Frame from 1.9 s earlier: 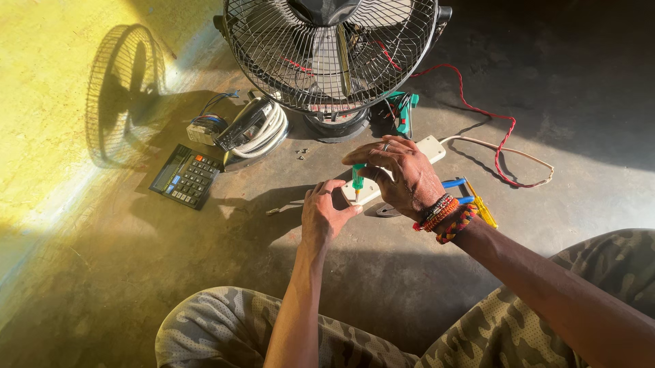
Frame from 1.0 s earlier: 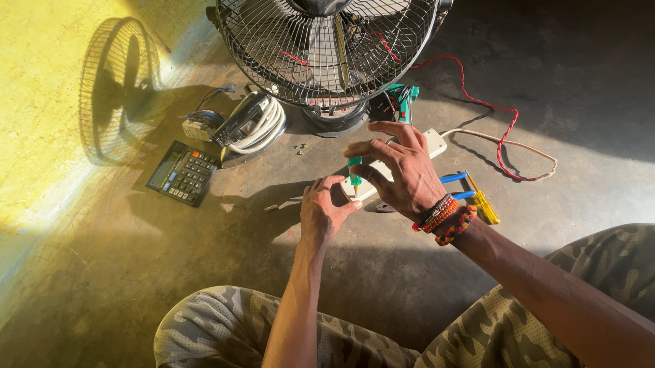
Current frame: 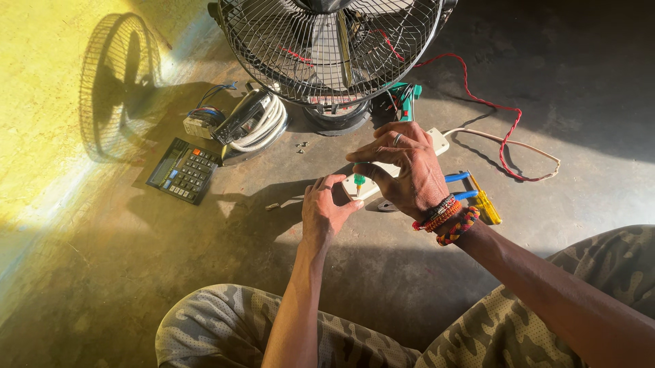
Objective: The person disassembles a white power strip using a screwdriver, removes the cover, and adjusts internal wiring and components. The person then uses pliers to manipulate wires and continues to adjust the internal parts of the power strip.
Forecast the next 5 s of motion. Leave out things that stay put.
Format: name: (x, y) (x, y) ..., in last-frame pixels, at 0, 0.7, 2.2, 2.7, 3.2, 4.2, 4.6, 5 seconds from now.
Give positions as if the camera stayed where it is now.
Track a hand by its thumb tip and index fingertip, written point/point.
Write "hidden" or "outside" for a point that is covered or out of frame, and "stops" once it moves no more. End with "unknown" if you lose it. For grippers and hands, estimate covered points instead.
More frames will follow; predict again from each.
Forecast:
right hand: (356, 174)/(352, 158) (360, 169)/(362, 129) (357, 173)/(354, 156) (357, 170)/(360, 150) (355, 168)/(358, 156) (358, 168)/(359, 151) (362, 166)/(358, 150) (360, 169)/(364, 154)

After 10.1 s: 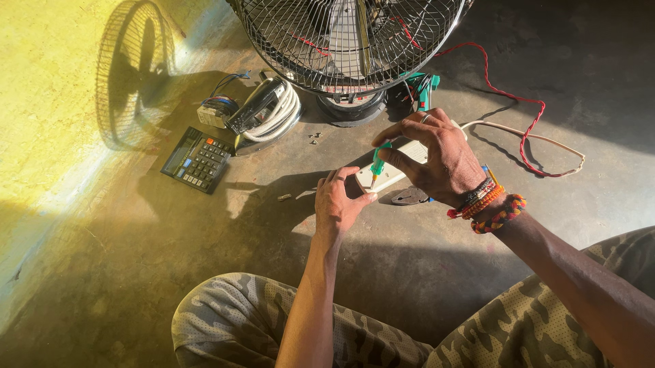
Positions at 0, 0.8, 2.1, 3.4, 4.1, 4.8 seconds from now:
green-handled screwdriver: (378, 166) (384, 158) (398, 191) (497, 175) (520, 255) (467, 191)
white power strip cover: (411, 155) (411, 155) (404, 160) (400, 159) (435, 165) (427, 175)
left hand: (375, 200)/(355, 170) (374, 198)/(355, 168) (373, 195)/(355, 164) (363, 178)/(354, 161) (379, 194)/(386, 180) (381, 205)/(374, 194)
right hand: (382, 158)/(380, 143) (383, 157)/(378, 134) (384, 161)/(380, 146) (448, 111)/(447, 105) (410, 171)/(412, 192) (416, 184)/(428, 181)

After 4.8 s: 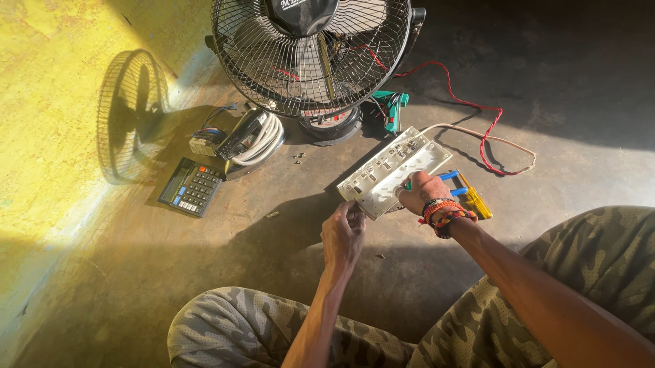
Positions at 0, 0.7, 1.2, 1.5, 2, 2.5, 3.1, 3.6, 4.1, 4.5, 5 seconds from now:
green-handled screwdriver: (409, 188) (395, 192) (375, 186) (380, 187) (462, 211) (387, 199) stops
white power strip body: (383, 164) (383, 164) (383, 164) (383, 161) (364, 169) (360, 170) (357, 174) (357, 174) (363, 176) (370, 176) (362, 183)
white power strip cover: (405, 179) (407, 174) (404, 178) (407, 175) (410, 184) (413, 177) (411, 184) (374, 170) (270, 208) (262, 213) (262, 213)
small metal screw: (380, 256) (368, 231) (299, 168) hidden hidden hidden hidden hidden hidden hidden hidden
left hand: (362, 211)/(355, 202) (373, 224)/(368, 230) (309, 171)/(301, 166) (359, 207)/(342, 176) (336, 210)/(321, 182) (337, 213)/(318, 185) (343, 210)/(317, 186) (359, 184)/(360, 180) (258, 209)/(253, 195) (348, 213)/(323, 187) (334, 221)/(320, 189)
right hand: (395, 189)/(407, 184) (381, 199)/(387, 191) (377, 197)/(382, 191) (375, 205)/(390, 198) (396, 212)/(409, 207) (376, 217)/(383, 197) (392, 208)/(420, 171) (358, 204)/(379, 175) (375, 201)/(372, 179) (386, 208)/(387, 187) (401, 168)/(397, 162)

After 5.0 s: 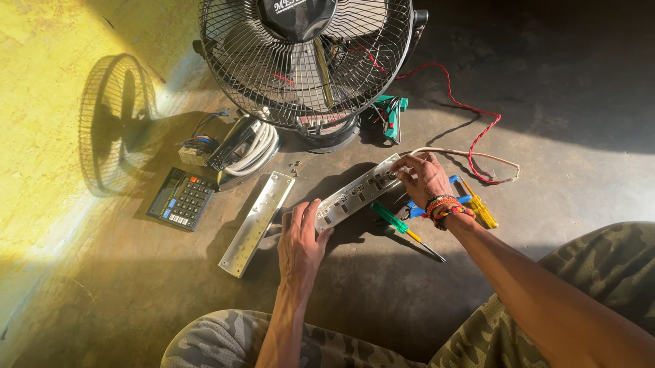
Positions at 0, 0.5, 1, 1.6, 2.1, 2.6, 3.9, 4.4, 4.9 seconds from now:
white power strip body: (359, 192) (354, 190) (354, 188) (341, 187) (321, 169) (356, 171) (455, 105) (445, 113) (438, 116)
left hand: (331, 232)/(316, 200) (327, 224)/(311, 195) (327, 225)/(310, 196) (305, 211)/(268, 183) (332, 192)/(328, 179) (357, 184)/(353, 173) (425, 118)/(439, 128) (412, 128)/(418, 136) (409, 134)/(413, 143)
right hand: (399, 176)/(395, 169) (392, 185)/(390, 178) (408, 185)/(396, 171) (394, 185)/(392, 171) (373, 216)/(370, 203) (407, 196)/(403, 186) (447, 167)/(442, 167) (441, 170)/(438, 172) (438, 171)/(435, 179)

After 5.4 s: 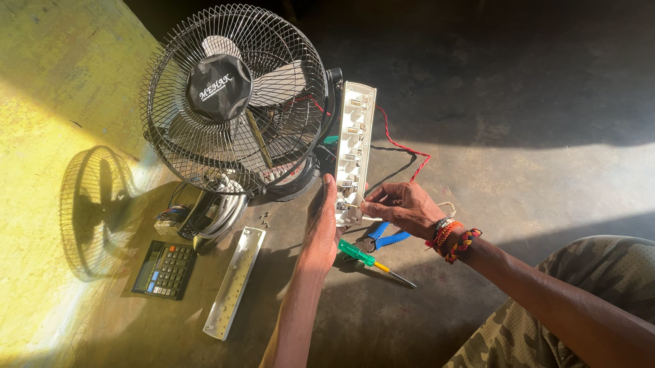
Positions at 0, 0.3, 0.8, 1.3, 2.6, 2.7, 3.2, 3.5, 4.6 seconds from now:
white power strip body: (354, 153) (353, 156) (355, 155) (355, 158) (351, 166) (350, 168) (346, 179) (349, 187) (382, 182)
left hand: (325, 177)/(351, 178) (325, 179)/(351, 178) (326, 179)/(350, 182) (328, 179)/(356, 178) (326, 187)/(353, 187) (325, 190)/(352, 188) (322, 203)/(347, 202) (324, 208)/(345, 211) (329, 198)/(348, 209)
right hand: (363, 208)/(370, 208) (365, 207)/(371, 209) (367, 205)/(370, 204) (368, 205)/(371, 205) (367, 215)/(371, 212) (366, 216)/(369, 212) (364, 226)/(367, 220) (368, 221)/(368, 213) (378, 208)/(377, 209)

